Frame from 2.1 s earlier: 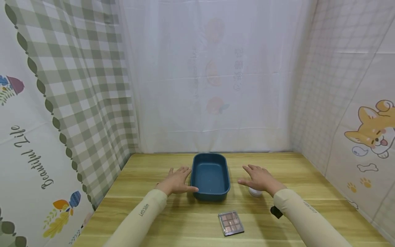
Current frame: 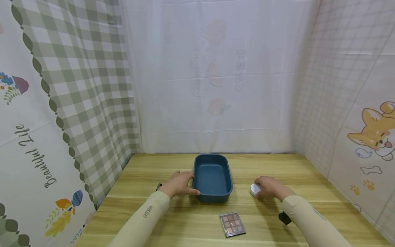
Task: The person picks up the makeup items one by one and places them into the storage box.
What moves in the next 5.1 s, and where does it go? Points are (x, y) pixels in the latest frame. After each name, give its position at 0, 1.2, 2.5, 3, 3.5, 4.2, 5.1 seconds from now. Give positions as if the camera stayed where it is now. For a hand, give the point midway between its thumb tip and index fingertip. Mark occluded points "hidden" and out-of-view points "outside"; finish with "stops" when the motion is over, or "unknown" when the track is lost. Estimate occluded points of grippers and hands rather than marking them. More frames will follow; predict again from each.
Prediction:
small white round jar: (256, 189) (245, 172) (227, 169) (219, 173) (212, 178) (206, 184) (203, 188)
right hand: (261, 192) (248, 176) (230, 173) (221, 177) (215, 183) (209, 189) (205, 192)

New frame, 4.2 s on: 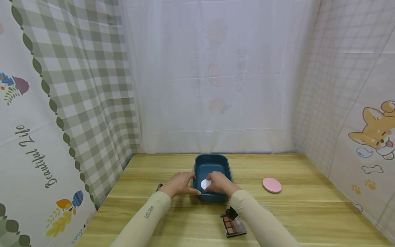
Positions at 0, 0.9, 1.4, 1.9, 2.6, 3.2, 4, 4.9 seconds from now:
right hand: (209, 189) (206, 192) (209, 183) (220, 174) (244, 170) (264, 172) (276, 182) (277, 191)

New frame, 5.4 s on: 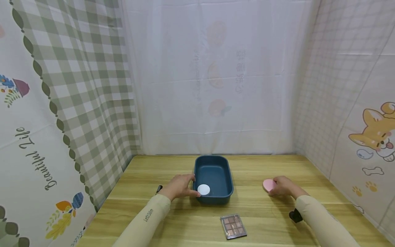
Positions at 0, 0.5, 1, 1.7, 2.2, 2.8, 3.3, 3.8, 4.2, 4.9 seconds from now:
pink round powder puff: (272, 186) (272, 186) (268, 183) (261, 178) (251, 172) (243, 167) (237, 167) (230, 168) (224, 173) (222, 175)
right hand: (277, 192) (278, 191) (273, 189) (267, 184) (256, 179) (248, 174) (242, 172) (234, 172) (227, 174) (227, 176)

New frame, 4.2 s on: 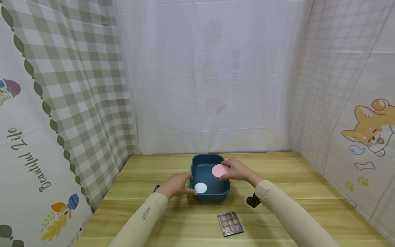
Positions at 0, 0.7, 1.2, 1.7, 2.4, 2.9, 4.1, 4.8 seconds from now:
pink round powder puff: (220, 171) (219, 173) (218, 177) (217, 183) (216, 187) stops
right hand: (224, 173) (223, 174) (221, 178) (220, 184) (218, 186) (219, 184) stops

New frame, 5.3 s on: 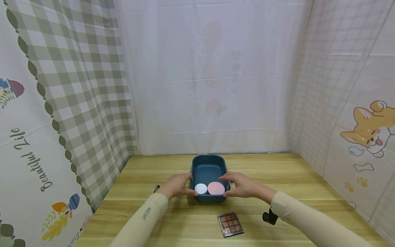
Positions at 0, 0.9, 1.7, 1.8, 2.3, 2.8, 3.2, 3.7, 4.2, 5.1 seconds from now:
square eyeshadow palette: (230, 224) (230, 224) (230, 224) (230, 224) (230, 224) (226, 223) (222, 217) (220, 208) (219, 198) (218, 183)
right hand: (225, 189) (231, 214) (233, 227) (233, 227) (235, 227) (231, 226) (227, 221) (225, 211) (224, 200) (224, 185)

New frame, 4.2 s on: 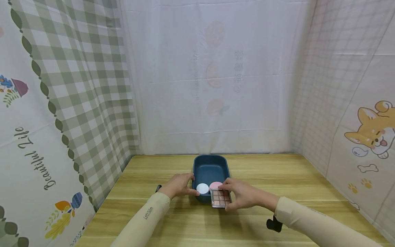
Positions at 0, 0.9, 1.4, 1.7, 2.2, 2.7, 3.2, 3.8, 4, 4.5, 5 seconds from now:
square eyeshadow palette: (220, 198) (220, 183) (220, 178) (220, 175) (219, 172) (216, 171) (215, 174) (216, 174) (216, 173) (215, 177) (214, 176)
right hand: (226, 201) (226, 185) (226, 179) (227, 177) (225, 173) (222, 172) (221, 175) (222, 177) (222, 176) (222, 175) (222, 172)

